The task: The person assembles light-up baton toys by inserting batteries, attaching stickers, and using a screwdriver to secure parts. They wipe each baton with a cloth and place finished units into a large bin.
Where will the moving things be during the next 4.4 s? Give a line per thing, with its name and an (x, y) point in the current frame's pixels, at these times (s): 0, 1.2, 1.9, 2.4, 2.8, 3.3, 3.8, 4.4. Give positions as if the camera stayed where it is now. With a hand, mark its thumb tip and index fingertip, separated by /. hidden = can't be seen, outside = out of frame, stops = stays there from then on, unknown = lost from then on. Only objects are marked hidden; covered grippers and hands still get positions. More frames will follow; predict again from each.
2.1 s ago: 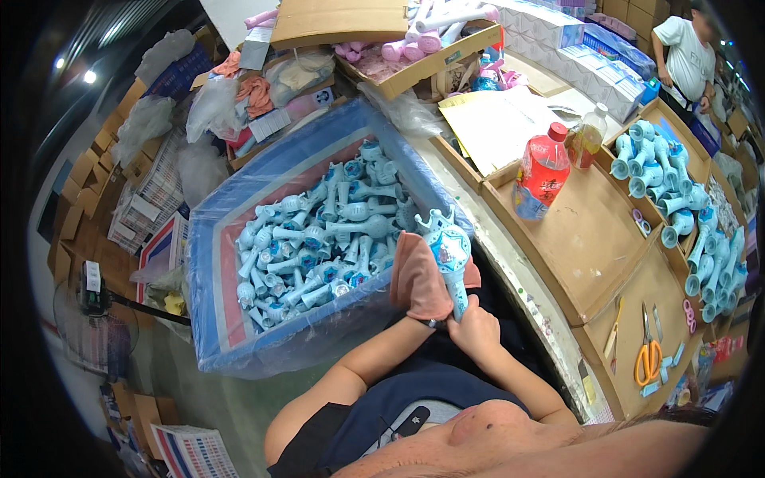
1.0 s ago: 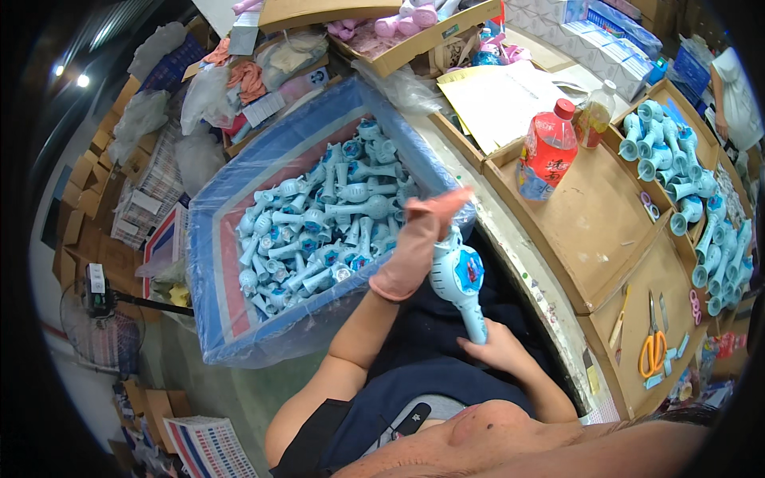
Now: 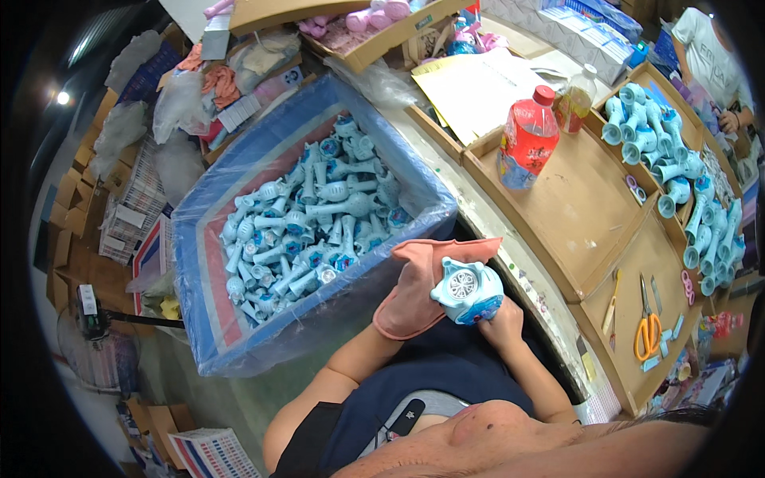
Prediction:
light blue baton toy: (470, 294) (456, 295) (456, 296) (457, 288) (457, 288) (465, 326) (460, 261) (463, 259)
pink cloth: (414, 287) (405, 268) (412, 254) (410, 251) (410, 248) (423, 300) (436, 300) (438, 309)
left hand: (460, 275)/(475, 244) (421, 227)/(452, 241) (422, 219)/(458, 242) (429, 214)/(453, 222) (422, 206)/(445, 220) (455, 274)/(483, 282) (472, 282)/(477, 273) (479, 287)/(481, 276)
right hand: (476, 309)/(485, 300) (458, 346)/(462, 330) (452, 349)/(458, 337) (454, 346)/(463, 339) (459, 334)/(470, 326) (481, 303)/(489, 301) (441, 325)/(441, 303) (449, 345)/(441, 322)

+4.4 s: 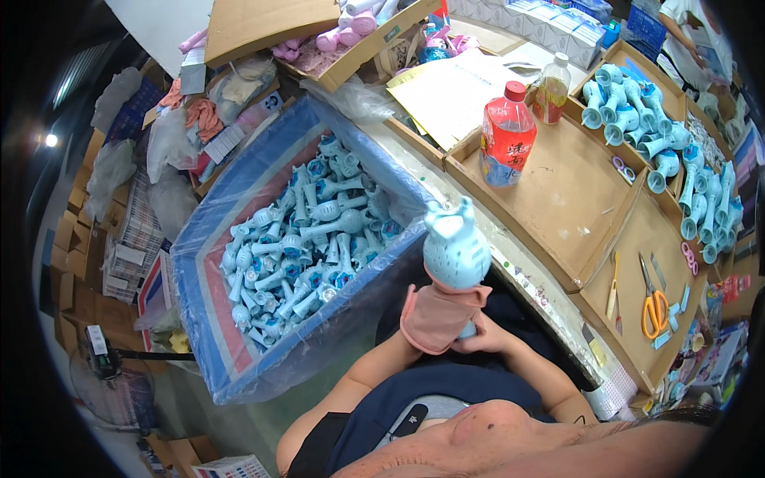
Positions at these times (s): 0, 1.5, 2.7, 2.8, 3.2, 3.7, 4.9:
light blue baton toy: (457, 263) (511, 256) (506, 259) (504, 261) (539, 267) (521, 301) (535, 283)
pink cloth: (438, 315) (448, 321) (461, 318) (457, 318) (459, 302) (472, 303) (486, 307)
small screwdriver: (618, 317) (618, 317) (618, 317) (618, 317) (618, 317) (618, 317) (551, 345)
left hand: (475, 289)/(477, 277) (483, 299)/(499, 312) (504, 307)/(499, 312) (497, 299)/(491, 308) (468, 265)/(497, 282) (498, 268)/(520, 295) (528, 290)/(528, 276)
right hand: (454, 349)/(443, 327) (554, 194)/(526, 173) (542, 251)/(496, 241) (541, 256)/(496, 244) (513, 294)/(539, 240) (568, 295)/(567, 275) (552, 340)/(543, 357)

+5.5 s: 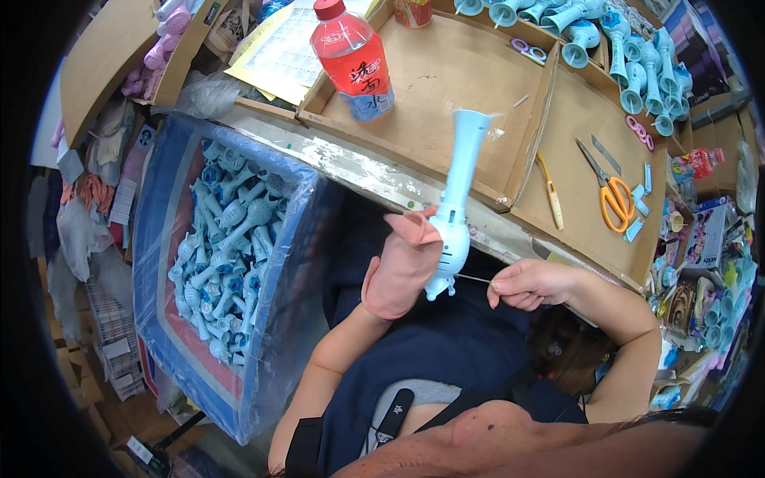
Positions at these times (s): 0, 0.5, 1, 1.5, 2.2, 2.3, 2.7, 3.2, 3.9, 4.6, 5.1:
light blue baton toy: (451, 219) (439, 214) stops
small screwdriver: (495, 283) (499, 269) (500, 269) (496, 277) (510, 240) (516, 237) (514, 240) (493, 251) (493, 249) (500, 240) (499, 243)
left hand: (446, 236)/(438, 210) (431, 230)/(435, 222) (456, 259)/(443, 220) (446, 255)/(443, 232) (419, 230)/(438, 225) (412, 227)/(438, 223) (424, 233)/(436, 222) (440, 240)/(430, 221) (427, 231)/(436, 221) (425, 225)/(435, 220) (430, 233)/(430, 221)
right hand: (494, 283)/(491, 285) (496, 279)/(496, 257) (510, 265)/(522, 238) (502, 279)/(507, 246) (523, 237)/(527, 215) (528, 233)/(531, 216) (527, 235)/(532, 224) (502, 243)/(481, 264) (498, 256)/(497, 232) (507, 236)/(517, 211) (497, 250)/(512, 220)

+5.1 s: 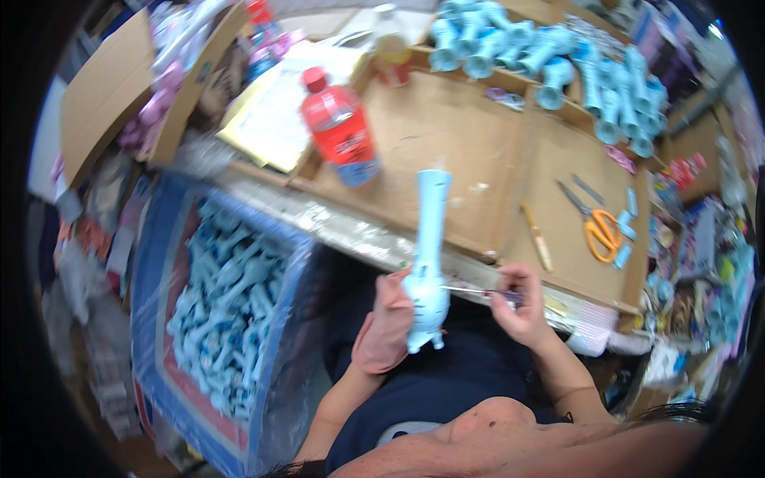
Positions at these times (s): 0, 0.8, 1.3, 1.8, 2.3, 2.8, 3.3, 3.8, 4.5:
light blue baton toy: (427, 272) (416, 263) (416, 261) (431, 262) (433, 263) (438, 268) (435, 266) (421, 262) (422, 261)
small screwdriver: (490, 293) (590, 250) stops
black tweezers: hidden (721, 234) (641, 241) (558, 267) (458, 308) (465, 275) (525, 278) (727, 289) hidden
left hand: (423, 290)/(423, 278) (388, 279)/(418, 275) (394, 277)/(412, 267) (425, 292)/(426, 270) (414, 282)/(426, 258) (435, 292)/(444, 278) (444, 315)/(429, 272) (383, 254)/(423, 277) (379, 253)/(429, 276)
right hand: (489, 299)/(500, 270) (723, 250)/(725, 260) (656, 241)/(654, 236) (545, 271)/(545, 260) (447, 307)/(448, 297) (447, 291)/(450, 279) (505, 285)/(506, 268) (736, 286)/(734, 285) (686, 244)/(692, 240)

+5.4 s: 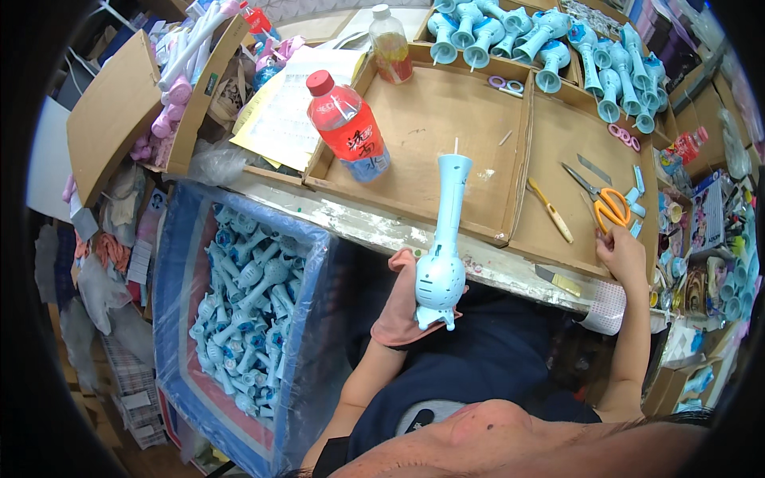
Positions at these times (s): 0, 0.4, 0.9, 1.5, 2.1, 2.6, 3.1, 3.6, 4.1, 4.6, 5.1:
light blue baton toy: (443, 253) (443, 254) (447, 253) (465, 247) (463, 242) (459, 251) (449, 253) stops
pink cloth: (399, 306) (398, 307) (404, 311) (430, 296) (429, 287) (417, 309) (409, 310) stops
small screwdriver: (600, 223) (517, 269) (508, 271) hidden hidden (523, 259) (511, 267) (524, 304) (509, 304) stops
left hand: (408, 245)/(454, 266) (407, 247)/(452, 267) (434, 271)/(445, 262) (428, 254)/(434, 258) (420, 253)/(414, 259) (451, 287)/(444, 280) (444, 274)/(443, 256) (468, 310)/(442, 264) (434, 261)/(438, 255) (414, 256)/(435, 255) (425, 259)/(439, 253)
right hand: (599, 239)/(609, 239) (533, 278)/(534, 265) (517, 278)/(520, 269) (525, 260)/(522, 243) (533, 252)/(543, 225) (527, 262)/(532, 263) (516, 268)/(520, 275) (524, 315)/(533, 302) (512, 309)/(519, 292) (514, 298)/(515, 296) (518, 292)/(519, 299)

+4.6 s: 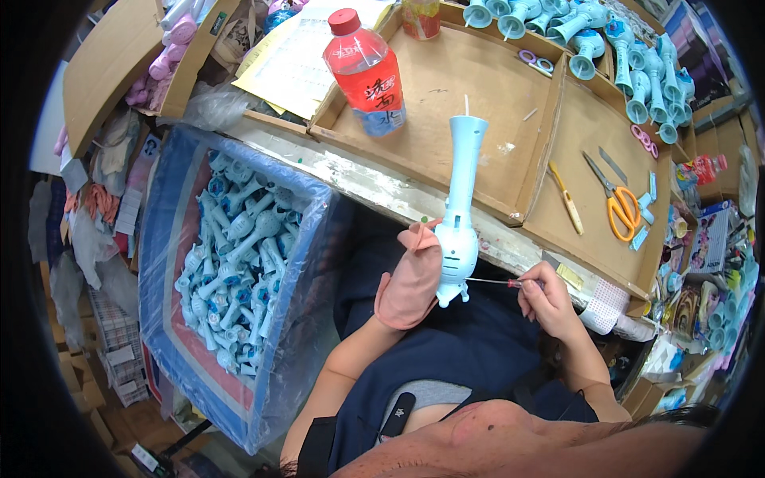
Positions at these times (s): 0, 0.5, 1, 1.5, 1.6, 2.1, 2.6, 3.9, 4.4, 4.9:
light blue baton toy: (458, 222) (455, 222) (456, 223) (453, 226) (456, 239) (418, 248) (450, 285) (480, 248) (477, 245) (472, 246)
pink cloth: (409, 281) (407, 281) (409, 281) (402, 277) (399, 281) (372, 280) (394, 285) (433, 276) stops
small screwdriver: (512, 283) (510, 282) (508, 282) (605, 204) stops
yellow utility knife: (563, 270) (563, 270) (563, 270) (563, 270) (563, 270) (563, 270) (563, 270) (560, 269) (554, 232) (549, 219)
left hand: (420, 224)/(442, 225) (431, 228)/(446, 223) (432, 225)/(450, 227) (433, 233)/(445, 219) (433, 233)/(457, 229) (379, 229)/(419, 207) (432, 269)/(413, 246) (469, 260)/(450, 221) (472, 257)/(455, 221) (472, 247)/(447, 215)
right hand: (517, 282)/(518, 280) (523, 277)/(522, 284) (513, 283)/(515, 286) (625, 220)/(636, 209) (591, 223)/(606, 201) (468, 301)/(472, 276) (439, 287)/(440, 260) (552, 292)/(564, 274) (549, 241)/(552, 231) (542, 223)/(545, 218)

